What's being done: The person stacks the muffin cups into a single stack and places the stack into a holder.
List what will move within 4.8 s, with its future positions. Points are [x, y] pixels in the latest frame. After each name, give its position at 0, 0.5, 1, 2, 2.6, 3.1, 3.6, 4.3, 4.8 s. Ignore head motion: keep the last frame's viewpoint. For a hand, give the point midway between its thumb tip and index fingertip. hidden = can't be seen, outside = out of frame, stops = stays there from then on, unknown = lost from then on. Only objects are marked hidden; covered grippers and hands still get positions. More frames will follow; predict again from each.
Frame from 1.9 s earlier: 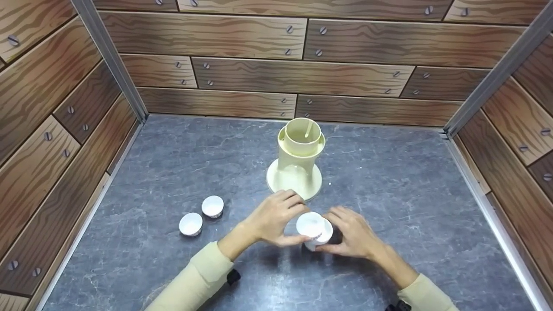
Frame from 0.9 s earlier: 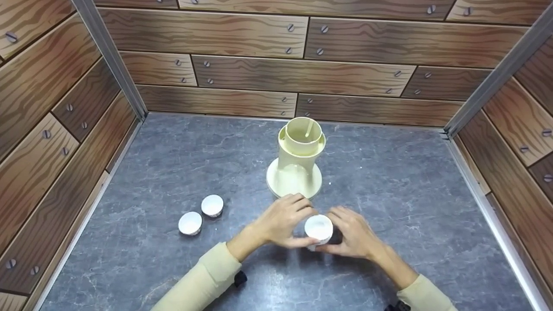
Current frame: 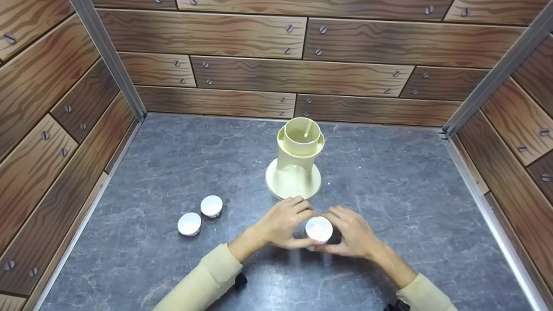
left hand: [325, 232] [325, 231] [324, 231] [302, 225] [283, 218] [265, 213] [247, 207] [232, 206] [226, 207]

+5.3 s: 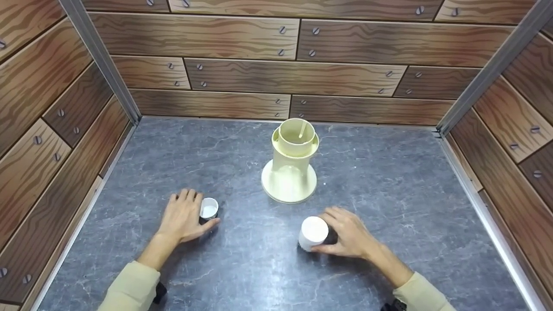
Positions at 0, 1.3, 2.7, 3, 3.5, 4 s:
white paper muffin cup: [208, 209] [209, 210] [223, 210] [228, 210] [238, 212] [249, 214]
left hand: [221, 211] [219, 211] [233, 212] [239, 213] [249, 214] [260, 216]

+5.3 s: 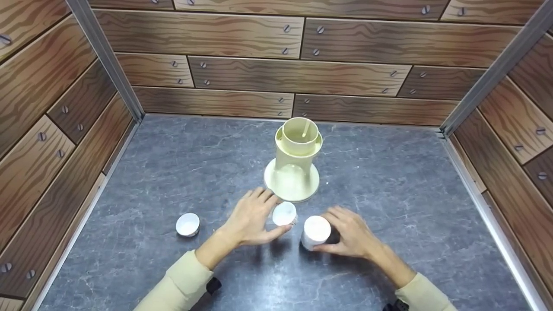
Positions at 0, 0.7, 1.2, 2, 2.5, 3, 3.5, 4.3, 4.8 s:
white paper muffin cup: [284, 215] [301, 218] [310, 222] [316, 225] stops
left hand: [296, 214] [310, 221] [317, 225] [323, 228] [325, 230] [325, 231] [325, 231] [325, 231] [314, 226]

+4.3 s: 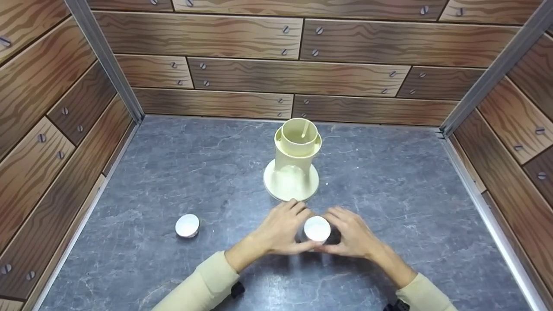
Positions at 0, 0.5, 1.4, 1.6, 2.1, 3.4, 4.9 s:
left hand: [324, 232] [314, 227] [273, 220] [263, 217] [240, 216] [204, 221] [199, 224]

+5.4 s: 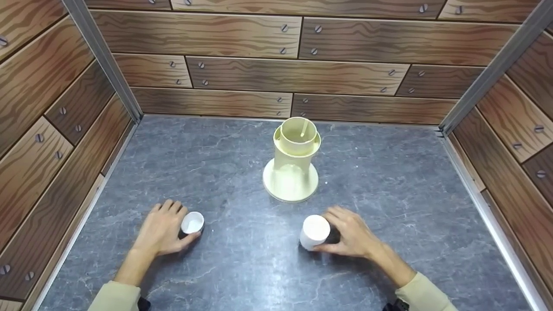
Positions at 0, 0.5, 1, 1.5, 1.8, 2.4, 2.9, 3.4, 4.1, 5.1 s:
white paper muffin cup: [193, 224] [202, 223] [218, 224] [233, 225] [242, 226] [263, 228] [281, 228] [299, 226] [310, 225] [315, 227]
left hand: [203, 225] [213, 225] [229, 225] [244, 227] [253, 228] [273, 231] [290, 231] [306, 228] [317, 228] [323, 230]

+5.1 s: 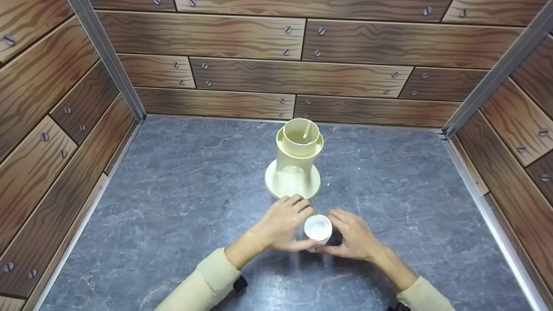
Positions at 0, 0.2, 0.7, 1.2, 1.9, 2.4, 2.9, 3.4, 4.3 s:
white paper muffin cup: [317, 228] [318, 229] [318, 230] [318, 230] [319, 230] [318, 230] [318, 230] [317, 228] [312, 216]
stack of white muffin cups: [316, 240] [316, 240] [317, 240] [316, 240] [317, 240] [316, 239] [316, 239] [315, 238] [311, 226]
left hand: [324, 231] [325, 232] [325, 232] [325, 232] [324, 233] [321, 234] [321, 234] [320, 233] [315, 221]
right hand: [323, 238] [323, 239] [323, 238] [323, 238] [323, 239] [323, 241] [322, 241] [320, 239] [320, 227]

